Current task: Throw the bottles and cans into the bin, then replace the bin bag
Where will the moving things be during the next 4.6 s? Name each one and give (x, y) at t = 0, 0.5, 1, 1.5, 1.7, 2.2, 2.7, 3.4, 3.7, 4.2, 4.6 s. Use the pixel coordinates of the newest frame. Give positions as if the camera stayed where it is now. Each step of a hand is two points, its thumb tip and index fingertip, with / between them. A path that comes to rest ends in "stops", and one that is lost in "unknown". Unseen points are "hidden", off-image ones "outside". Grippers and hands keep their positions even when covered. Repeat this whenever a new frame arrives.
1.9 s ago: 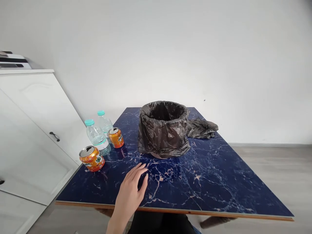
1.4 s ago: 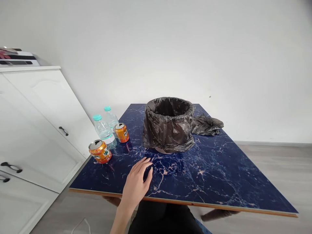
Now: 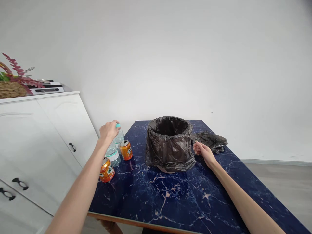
clear plastic bottle with teal cap: (119, 137) (159, 96) (173, 123) (165, 119) (164, 122) (168, 127) (171, 128) (155, 132) (155, 132) (155, 132) hidden
clear plastic bottle with teal cap: (113, 155) (113, 155) (113, 155) (113, 155) (113, 155) (113, 155) (113, 155) (113, 155) (114, 150) (149, 101) (166, 126)
left hand: (119, 126)/(119, 123) (150, 87)/(142, 69) (178, 111)/(179, 100) (170, 107)/(170, 97) (168, 110)/(169, 100) (173, 123)/(173, 118) (176, 127)/(175, 120) (114, 132)/(109, 129) (110, 133)/(112, 128) (138, 96)/(138, 84) (166, 117)/(168, 115)
right hand: (196, 141)/(194, 146) (190, 142)/(188, 144) (189, 142)/(186, 145) (190, 144)/(187, 144) (196, 139)/(186, 141) (193, 144)/(192, 139) (194, 144)/(193, 140) (194, 145)/(194, 143) (193, 145)/(193, 144) stops

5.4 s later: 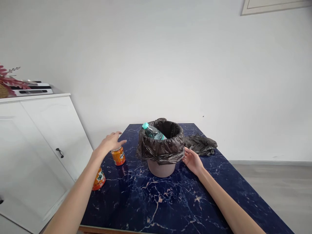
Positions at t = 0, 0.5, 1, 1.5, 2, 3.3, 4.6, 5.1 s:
orange soda can: (118, 155) (120, 122) (164, 136) hidden hidden hidden hidden hidden
orange soda can: (98, 179) (98, 179) (98, 179) (98, 179) (98, 177) (123, 125) (162, 117) (164, 132)
left hand: (126, 139)/(122, 134) (123, 122)/(116, 114) (169, 126)/(166, 117) (105, 145)/(98, 142) (100, 164)/(100, 165) (120, 115)/(115, 110) (165, 108)/(163, 103) (166, 111)/(168, 122)

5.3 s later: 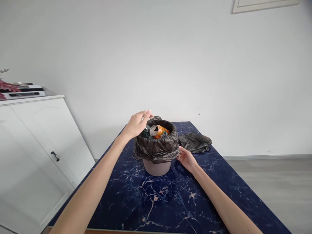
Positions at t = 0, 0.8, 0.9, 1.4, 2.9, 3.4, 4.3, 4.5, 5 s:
black plastic bin bag: (157, 146) (158, 140) (157, 138) (156, 119) (151, 130) (150, 131) (148, 141) (148, 143) (151, 141)
mauve plastic waste bin: (157, 157) (157, 157) (157, 157) (157, 157) (157, 157) (154, 154) (145, 172) (139, 179) (139, 179)
left hand: (151, 111)/(154, 119) (131, 128)/(133, 128) (130, 123)/(130, 123) (118, 110)/(109, 103) (125, 118)/(135, 120) (124, 115)/(129, 120) (118, 117)/(123, 124) (115, 118)/(121, 125) (109, 124)/(113, 129)
right hand: (178, 146)/(177, 148) (184, 125)/(184, 121) (185, 120)/(186, 116) (197, 103)/(204, 100) (201, 126)/(202, 125) (171, 131)/(171, 139) (172, 153)/(166, 166) (180, 146)/(177, 154) (211, 126)/(217, 138)

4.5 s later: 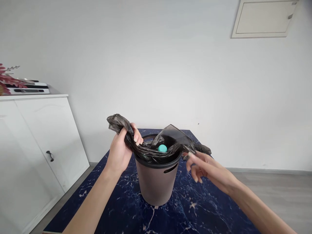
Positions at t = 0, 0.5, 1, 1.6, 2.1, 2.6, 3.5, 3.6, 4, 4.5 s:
black plastic bin bag: (156, 149) (158, 147) (158, 147) (155, 150) (160, 137) (159, 147) (166, 150) (164, 150) (158, 146) (159, 146)
left hand: (130, 123)/(136, 129) (123, 128)/(127, 132) (122, 130)/(125, 133) (136, 122)/(140, 132) (160, 137)/(167, 137) (170, 164)/(159, 120) (170, 137)/(170, 140) (167, 133)/(168, 140) (140, 120)/(148, 121) (137, 121)/(137, 125)
right hand: (188, 153)/(183, 161) (216, 137)/(221, 148) (185, 148)/(178, 136) (169, 117)/(173, 128) unknown

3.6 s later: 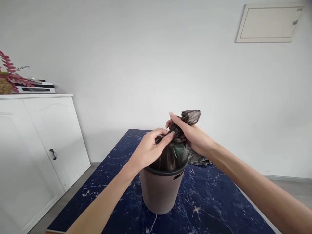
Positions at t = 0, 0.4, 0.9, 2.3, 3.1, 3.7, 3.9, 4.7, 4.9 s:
black plastic bin bag: (171, 151) (165, 147) (165, 147) (168, 152) (170, 155) (169, 155) (167, 153) (164, 154) (163, 155)
left hand: (175, 134)/(175, 141) (147, 121)/(155, 122) (144, 122)/(144, 125) (166, 133)/(166, 142) (169, 147)/(163, 139) (165, 136)/(160, 134) (164, 133)/(164, 136) (163, 132)/(162, 136) (158, 132)/(155, 137)
right hand: (168, 115)/(169, 127) (185, 116)/(184, 122) (189, 150)/(175, 142) unknown

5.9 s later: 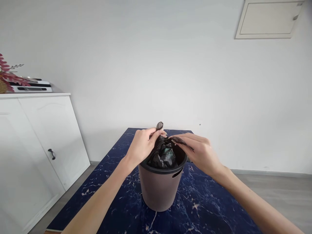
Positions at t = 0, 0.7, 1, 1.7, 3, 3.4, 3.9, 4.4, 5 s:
black plastic bin bag: (163, 153) (162, 153) (162, 154) (169, 136) (179, 138) (182, 133) (261, 104) (240, 167) (219, 178)
mauve plastic waste bin: (160, 183) (160, 183) (160, 183) (162, 181) (176, 184) (176, 184) (172, 172) (146, 158) (142, 155)
left hand: (164, 130)/(167, 136) (159, 129)/(160, 137) (159, 129)/(159, 133) (165, 170)/(142, 139) (167, 174)/(162, 163) (168, 175)/(154, 154) (173, 175)/(162, 164) (152, 155)/(145, 150) (149, 153)/(142, 146)
right hand: (177, 143)/(168, 142) (174, 142)/(170, 139) (159, 145)/(160, 148) (181, 103)/(179, 109) (186, 101)/(188, 111) (194, 93)/(199, 99) outside/(299, 67) (249, 133)/(249, 138) (208, 159)/(211, 163)

